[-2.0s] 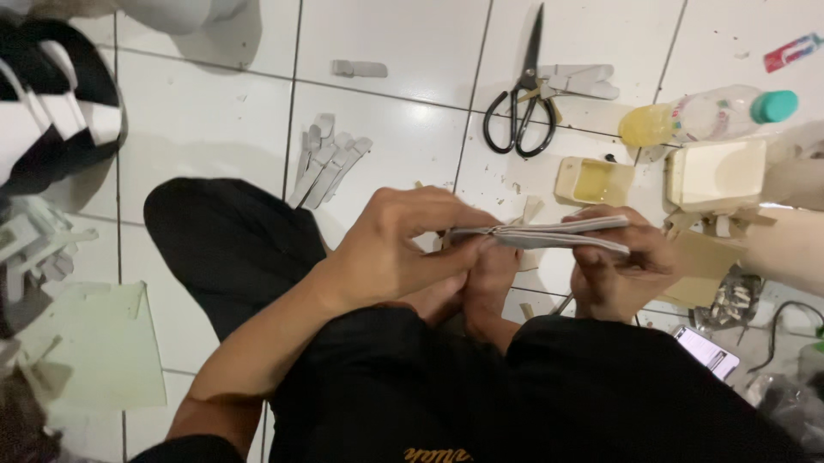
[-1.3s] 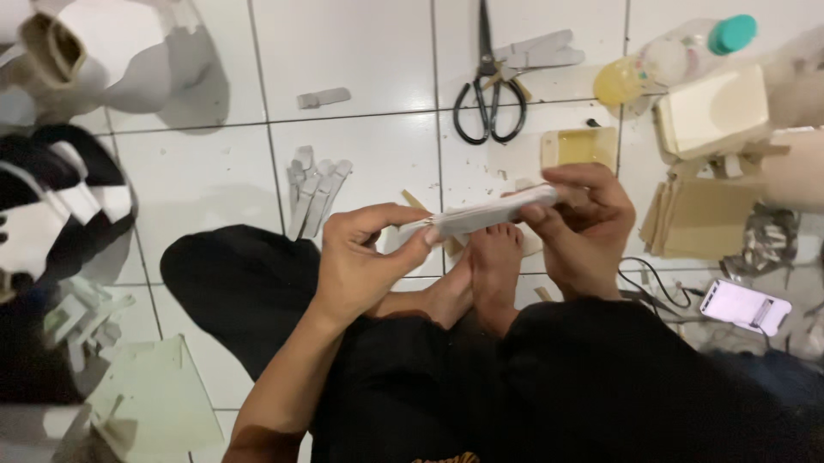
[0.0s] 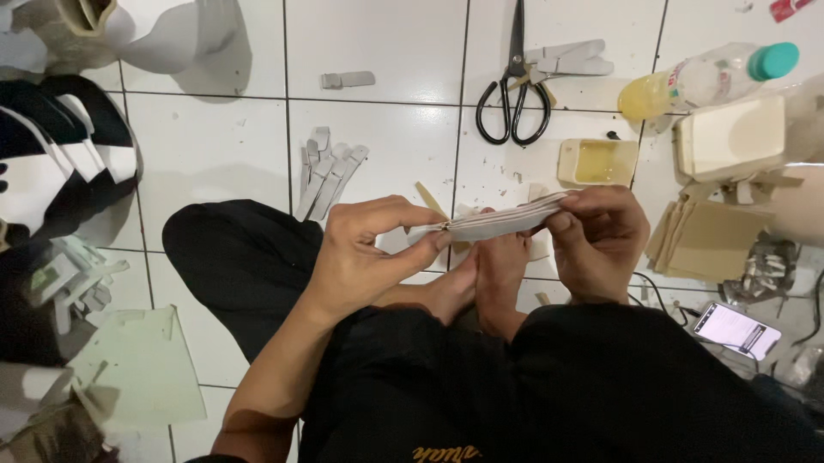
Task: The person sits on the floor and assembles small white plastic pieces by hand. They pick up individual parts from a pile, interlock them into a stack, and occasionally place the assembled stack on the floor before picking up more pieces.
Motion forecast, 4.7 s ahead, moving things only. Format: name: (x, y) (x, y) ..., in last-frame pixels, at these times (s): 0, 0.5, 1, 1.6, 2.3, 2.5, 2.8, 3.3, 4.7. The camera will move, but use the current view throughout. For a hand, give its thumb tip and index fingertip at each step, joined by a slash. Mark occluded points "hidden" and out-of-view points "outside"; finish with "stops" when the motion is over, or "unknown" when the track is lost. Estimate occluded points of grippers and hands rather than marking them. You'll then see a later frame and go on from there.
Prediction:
white plastic strap: (496, 228) (490, 228) (487, 224) (479, 221) (483, 219) (476, 220) (475, 221) (466, 226) (455, 225)
white plastic strap: (492, 216) (488, 218) (481, 214) (480, 211) (484, 211) (476, 211) (471, 214) (455, 220) (454, 218)
left hand: (440, 238)/(450, 229) (438, 241)/(441, 232) (435, 239)/(440, 221) (430, 227)/(431, 221) (437, 230)/(434, 225) (427, 227)/(427, 220) (428, 230)/(427, 224) (421, 240)/(418, 233) (409, 231)/(407, 229)
right hand: (549, 216)/(566, 208) (547, 212)/(556, 206) (542, 206)/(554, 204) (541, 229)/(575, 175) (529, 218)/(556, 181) (525, 219)/(562, 185) (527, 214)/(567, 187) (530, 206)/(532, 209) (500, 238)/(524, 201)

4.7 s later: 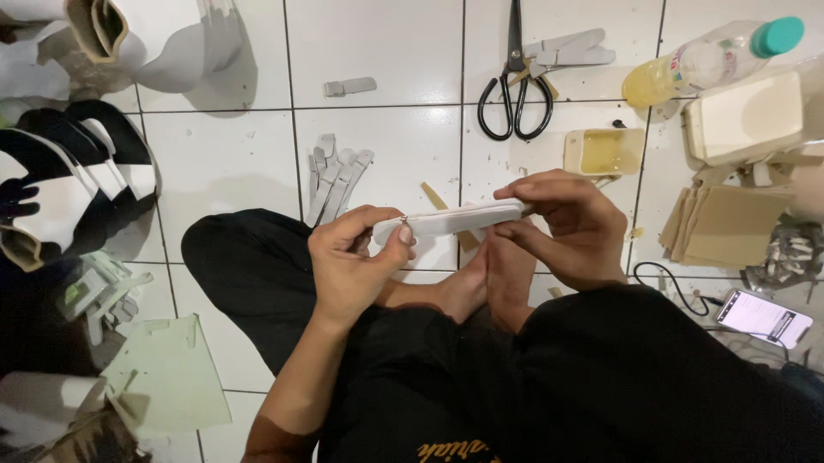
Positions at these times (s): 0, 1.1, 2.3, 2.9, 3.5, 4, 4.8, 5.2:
white plastic strap: (453, 221) (470, 215) (457, 234) (504, 175) (500, 212) (499, 227) (505, 236) (504, 235)
white plastic strap: (449, 213) (364, 61) (352, 34) stops
white plastic strap: hidden hidden (412, 118) (472, 183) (476, 201) (477, 216) (483, 228) (490, 225)
left hand: (408, 230)/(407, 227) (350, 57)/(348, 52) (383, 117)/(383, 120) (441, 180)/(460, 164) (453, 214)/(452, 186) (446, 235)/(440, 221) stops
right hand: (499, 232)/(520, 193) (488, 223)/(489, 201) (470, 238)/(470, 220) (509, 193)/(516, 188) (523, 218)/(538, 216) (534, 232)/(543, 226) (536, 243)/(547, 233) (539, 250)/(565, 246)

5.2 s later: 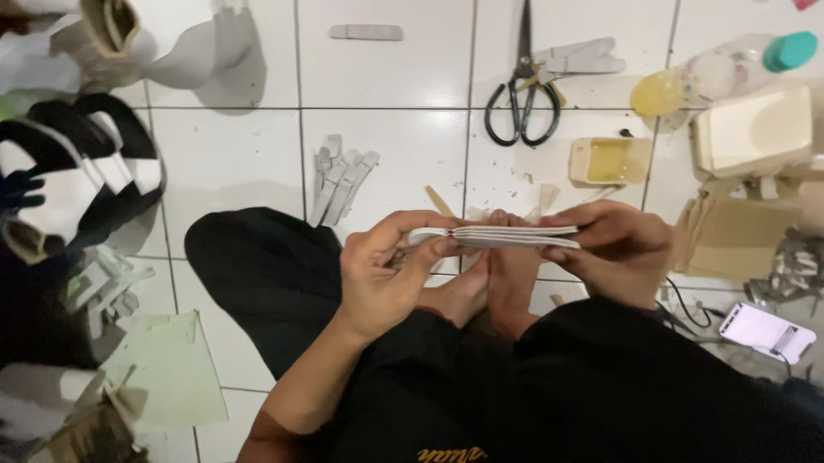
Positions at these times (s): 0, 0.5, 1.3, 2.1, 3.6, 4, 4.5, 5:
white plastic strap: (509, 240) (500, 222) (489, 153) (510, 157) (514, 195) (521, 167) (483, 204) (468, 228)
white plastic strap: (496, 230) (494, 212) (438, 160) (443, 147) stops
white plastic strap: hidden hidden hidden hidden (455, 203) (482, 173) (477, 196) (473, 214)
left hand: (447, 241)/(449, 224) (451, 222)/(449, 209) (419, 155)/(419, 150) (343, 202)/(315, 184) (444, 215)/(442, 212) (462, 183)/(472, 163) (460, 218)/(478, 185) (451, 244)/(462, 211)
right hand: (543, 257)/(570, 254) (540, 233)/(598, 203) (488, 171)/(500, 150) (514, 175)/(530, 155) (518, 209)/(531, 181) (529, 181)/(536, 156) (513, 204)/(503, 198) (515, 229)/(515, 220)

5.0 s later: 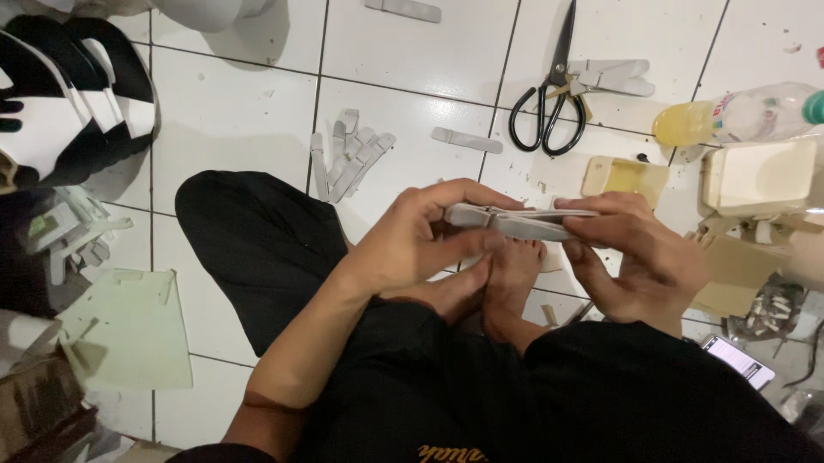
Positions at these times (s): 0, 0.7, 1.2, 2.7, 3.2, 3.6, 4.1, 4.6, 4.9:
white plastic strap: (518, 228) (549, 248) (549, 246) (509, 216) (501, 210) (548, 169) (547, 187) (546, 185) (539, 187)
white plastic strap: (525, 213) (542, 234) (546, 235) (511, 205) (496, 203) (432, 120) (405, 15) (443, 41) (457, 100)
left hand: (500, 241)/(516, 209) (487, 243)/(497, 236) (501, 257)/(494, 227) (469, 207)/(471, 197) (469, 202)/(472, 192) (415, 117)/(414, 112) (386, 8)/(385, 8) (408, 41)/(424, 34) (424, 80)/(431, 96)
right hand: (564, 236)/(568, 226) (585, 257)/(602, 241) (598, 264)/(627, 259) (535, 235)/(552, 200) (522, 224)/(532, 200) (555, 187)/(577, 166) (552, 203)/(570, 186) (549, 200)/(564, 186) (546, 202)/(563, 184)

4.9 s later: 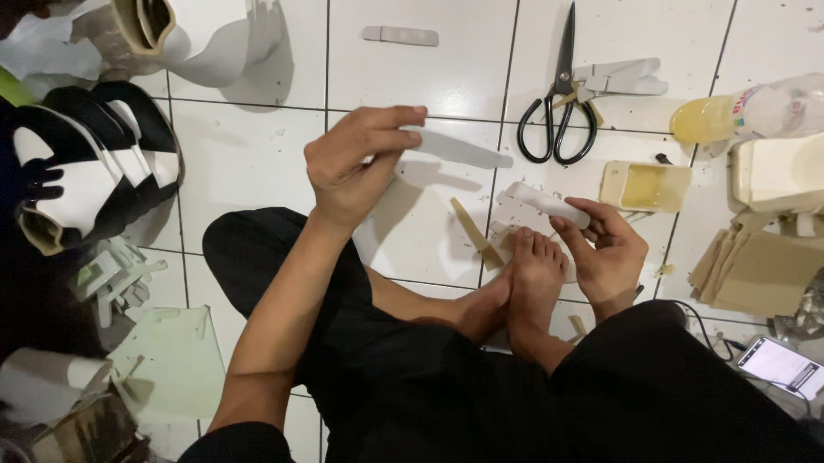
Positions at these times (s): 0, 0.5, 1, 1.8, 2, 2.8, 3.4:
white plastic strap: (548, 205) (586, 213) (590, 213) (492, 233) hidden hidden (485, 223)
white plastic strap: (448, 148) (414, 171) (436, 201) (465, 239) (479, 219) (464, 159) (464, 159)
left hand: (416, 128)/(423, 144) (399, 109)/(408, 119) (416, 207)/(401, 185) (470, 224)/(477, 236) (472, 219)/(469, 227) (420, 231)/(417, 220) (452, 228)/(455, 227)
right hand: (557, 220)/(573, 200) (586, 219)/(596, 202) (600, 225)/(613, 213) (469, 250)/(472, 197) (490, 224)/(483, 211) (464, 265)/(456, 249) (521, 226)/(526, 222)

